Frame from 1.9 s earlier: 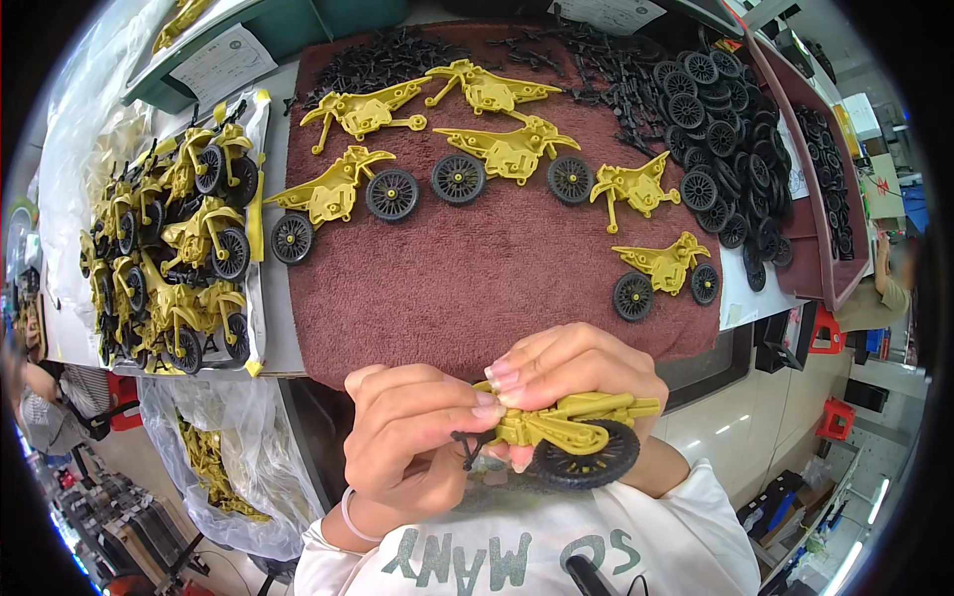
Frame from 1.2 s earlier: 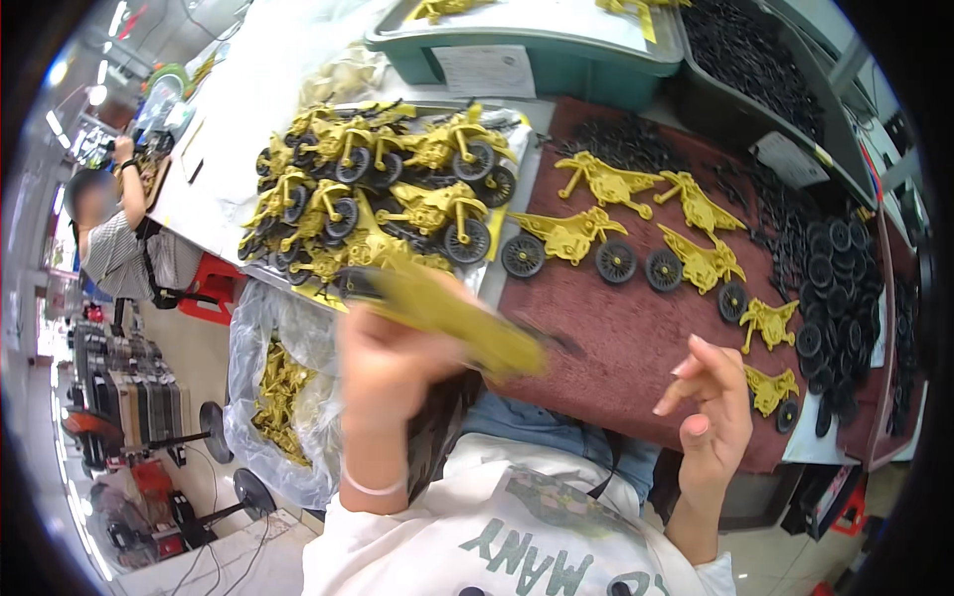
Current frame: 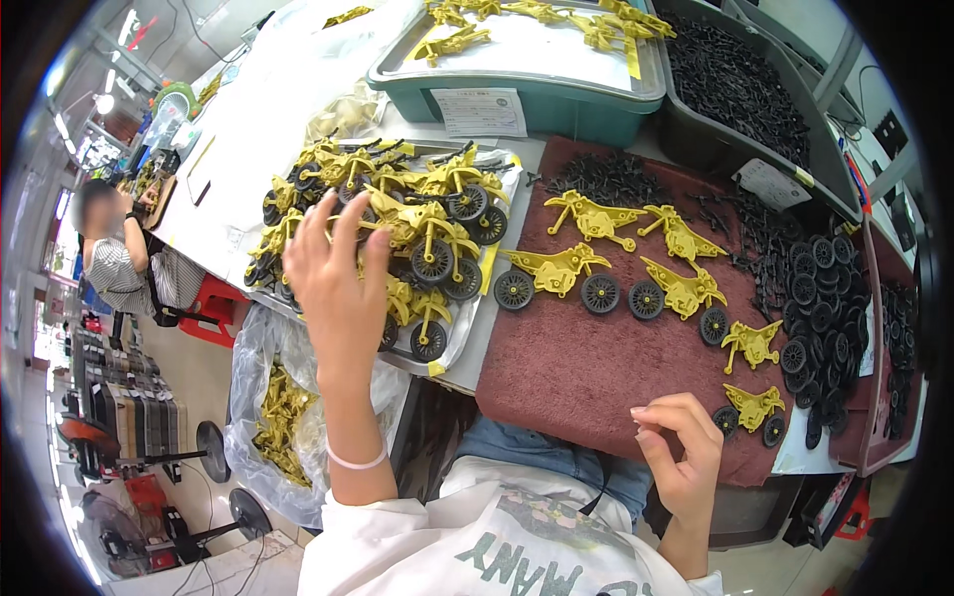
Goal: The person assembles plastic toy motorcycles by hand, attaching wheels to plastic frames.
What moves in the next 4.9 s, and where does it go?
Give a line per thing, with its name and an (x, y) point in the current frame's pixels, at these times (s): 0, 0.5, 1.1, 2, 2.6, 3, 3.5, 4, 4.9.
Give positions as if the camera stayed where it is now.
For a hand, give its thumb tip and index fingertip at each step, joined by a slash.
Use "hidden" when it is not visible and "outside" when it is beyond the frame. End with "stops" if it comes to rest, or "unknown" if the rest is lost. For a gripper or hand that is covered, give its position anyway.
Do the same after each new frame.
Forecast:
yellow motorcycle frame with wheels: (753, 408) (752, 411) (737, 409) (685, 409) (692, 406) (692, 406) (692, 406) (692, 406) (669, 426)
black toy handlebar: hidden hidden hidden hidden hidden hidden hidden (784, 259) (718, 396)
small black kickstand: hidden hidden hidden hidden hidden (635, 158) (588, 322) (588, 407) hidden
left hand: (379, 232)/(358, 200) (638, 332)/(649, 301) (655, 291)/(666, 269) (624, 186)/(615, 173) (620, 168)/(621, 153) (636, 167)/(637, 147) (587, 324)/(587, 322) (593, 409)/(595, 404) (617, 450)/(609, 452)
right hand: (637, 432)/(639, 414) (733, 417)/(743, 396) (724, 431)/(739, 399) (672, 436)/(681, 401) (758, 295)/(758, 275) (751, 294)/(751, 282) (766, 287)/(763, 276) (787, 274)/(788, 247) (708, 404)/(722, 381)

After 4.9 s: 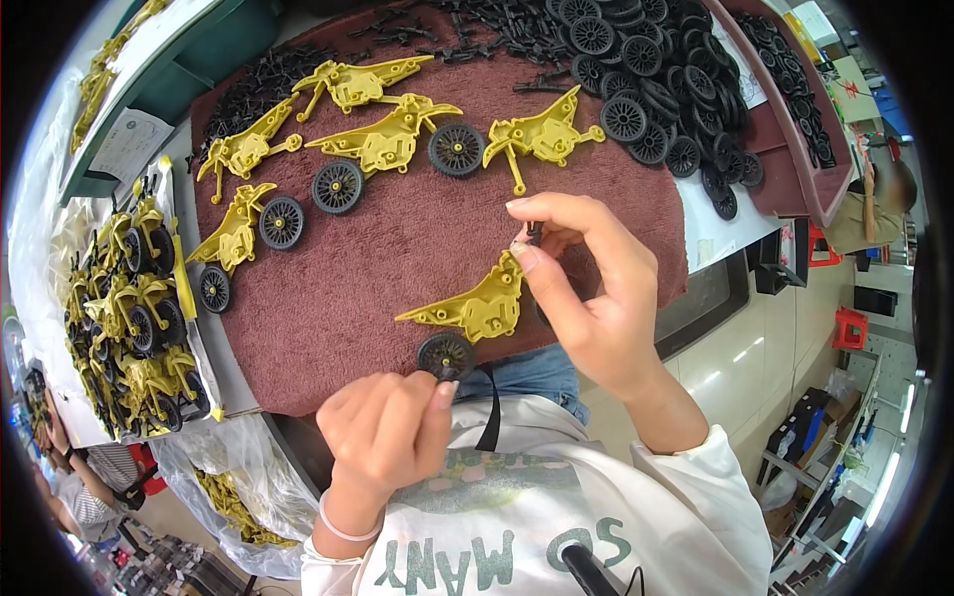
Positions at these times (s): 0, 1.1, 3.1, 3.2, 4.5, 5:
yellow motorcycle frame with wheels: (484, 313) (445, 304) (452, 292) (454, 292) (453, 308) (455, 308)
yellow motorcycle half shell: (543, 137) (543, 137) (546, 137) (548, 138) (456, 295) (457, 295)
black toy handlebar: (534, 234) (534, 232) (480, 240) (480, 240) (475, 245) (488, 243)
left hand: (442, 377)/(430, 387) (442, 351)/(431, 356) (439, 367)/(448, 338) (442, 366)/(454, 337) (422, 342)/(420, 282) (423, 344)/(415, 277)
right hand: (525, 252)/(517, 214) (529, 244)/(529, 198) (555, 160)/(522, 119) (557, 157)/(521, 117) (474, 313)/(482, 269) (468, 323)/(516, 235)

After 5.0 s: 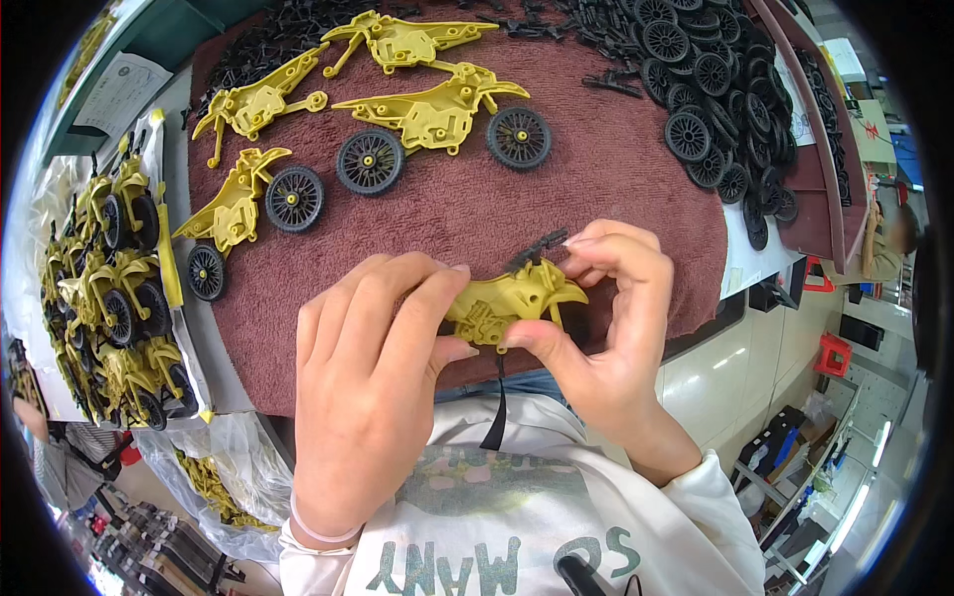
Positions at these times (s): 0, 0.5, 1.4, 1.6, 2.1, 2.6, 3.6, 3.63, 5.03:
yellow motorcycle frame with wheels: (489, 316) (484, 333) (501, 341) (499, 343) (504, 335) (510, 334) (518, 352) (519, 353) (493, 411)
yellow motorcycle half shell: (495, 302) (486, 328) (500, 349) (497, 350) (500, 339) (504, 333) (510, 340) (511, 340) (493, 420)
black toy handlebar: (537, 249) (561, 278) (578, 323) (561, 326) (517, 291) (509, 281) (534, 281) (538, 281) (589, 394)
left hand: (450, 353)/(452, 281) (447, 354)/(435, 292) (460, 361)/(449, 315) (462, 365)/(451, 316) (461, 358)/(450, 309) (462, 356)/(446, 304) (470, 380)/(457, 316) (471, 380)/(456, 315) (499, 456)/(442, 380)
right hand: (504, 334)/(572, 247) (504, 354)/(572, 230) (580, 283)/(549, 288) (584, 306)/(554, 300) (554, 273)/(548, 253) (541, 256)/(541, 244) (550, 335)/(548, 236) (547, 337)/(549, 227) (547, 429)/(583, 362)

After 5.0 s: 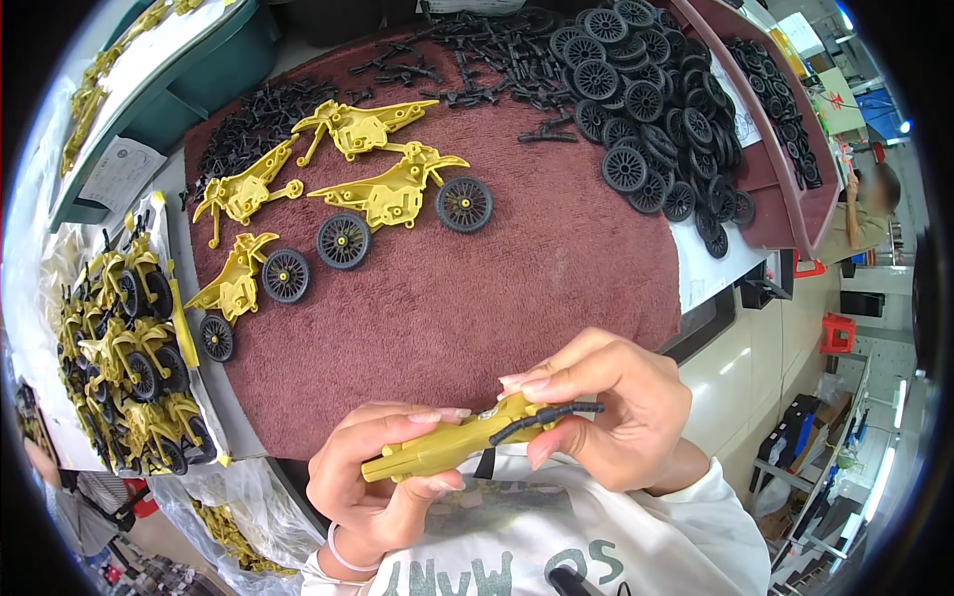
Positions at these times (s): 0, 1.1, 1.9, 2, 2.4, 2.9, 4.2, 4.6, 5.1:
yellow motorcycle frame with wheels: (470, 438) (527, 442) (467, 392) (321, 394) (79, 413) (90, 389) (90, 389) hidden hidden
yellow motorcycle half shell: (467, 444) (527, 440) (471, 392) (297, 409) hidden (34, 409) (34, 409) hidden hidden
black toy handlebar: (546, 416) hidden hidden (394, 423) hidden hidden hidden hidden hidden
yellow motorcycle frame with wheels: (392, 195) (392, 195) (392, 195) (392, 195) (392, 195) (392, 195) (479, 274) stops
left hand: (472, 473)/(419, 413) (479, 446)/(451, 434) (460, 450)/(429, 382) (328, 475)/(280, 405) (71, 420)/(53, 419) (74, 401)/(61, 390) (134, 54)/(147, 43) (209, 23)/(212, 2) (222, 28)/(231, 14)
right hand: (512, 448)/(533, 389) (470, 480)/(477, 429) (462, 459)/(425, 311) (510, 444)/(466, 302) (455, 361)/(442, 296) (452, 372)/(429, 354) (516, 315)/(502, 259) (630, 155)/(627, 100) (551, 87)/(525, 58)

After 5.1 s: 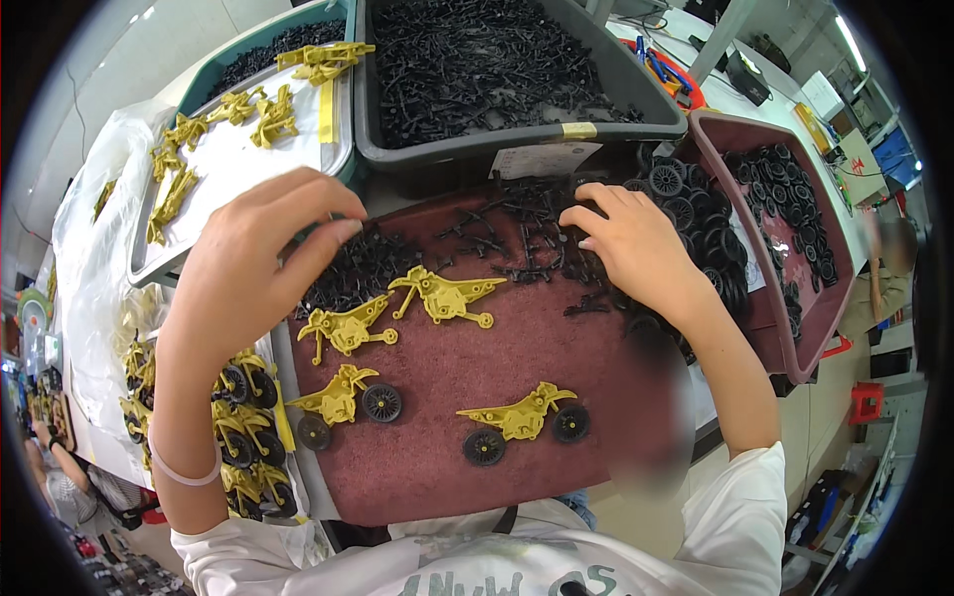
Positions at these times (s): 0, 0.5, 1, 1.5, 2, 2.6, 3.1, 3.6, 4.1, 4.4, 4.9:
yellow motorcycle frame with wheels: (520, 417) (520, 417) (520, 417) (520, 417) (520, 417) (506, 430) (495, 429) (509, 456) (506, 453) (509, 443) (508, 441)
black toy handlebar: hidden hidden hidden (574, 222) (606, 370) (529, 411) (505, 425) (533, 442) (531, 443) (538, 438) (584, 413)
small black kickstand: hidden hidden hidden hidden (399, 260) (452, 458) (460, 504) (467, 535) (499, 519) hidden hidden
left hand: (337, 217)/(341, 198) (368, 263)/(370, 248) (383, 273)/(393, 247) (378, 269)/(386, 258) (391, 259)/(384, 251) (426, 449)/(425, 440) (477, 511)/(480, 516) (469, 532)/(460, 523) (513, 528)/(508, 519) (494, 497)/(488, 494) (509, 470)/(497, 492)
right hand: (590, 247)/(571, 222) (618, 223)/(611, 218) (640, 224)/(631, 199) (590, 243)/(578, 224) (609, 387)/(605, 376) (548, 418)/(545, 413) (522, 429)/(515, 424) (539, 451)/(528, 444) (538, 451)/(528, 443) (545, 447)/(539, 436) (576, 434)/(573, 414)

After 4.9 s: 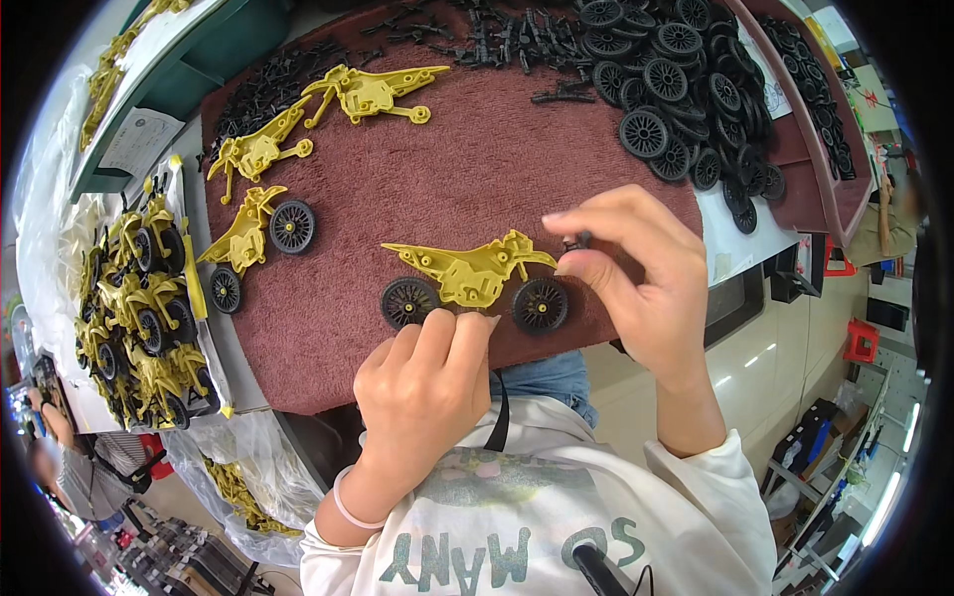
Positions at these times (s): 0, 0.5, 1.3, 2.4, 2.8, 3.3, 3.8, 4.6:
yellow motorcycle half shell: (367, 92) (367, 92) (367, 92) (371, 118) (491, 149) (436, 259) (463, 253) (476, 273)
black toy handlebar: (577, 241) (492, 218) (479, 221) (511, 222) (511, 222) hidden hidden (514, 221)
left hand: (478, 322)/(461, 354) (484, 333)/(477, 345) (482, 317)/(464, 339) (496, 354)/(501, 321) (357, 305)/(324, 266) (388, 270)/(388, 235) (386, 293)/(363, 257) (448, 319)/(445, 252)
right hand: (567, 261)/(559, 222) (512, 242)/(492, 211) (492, 245)/(494, 190) (410, 114)/(390, 90) (567, 144)/(524, 93) (387, 218)/(394, 175) (532, 276)/(490, 214) (527, 286)/(524, 249)

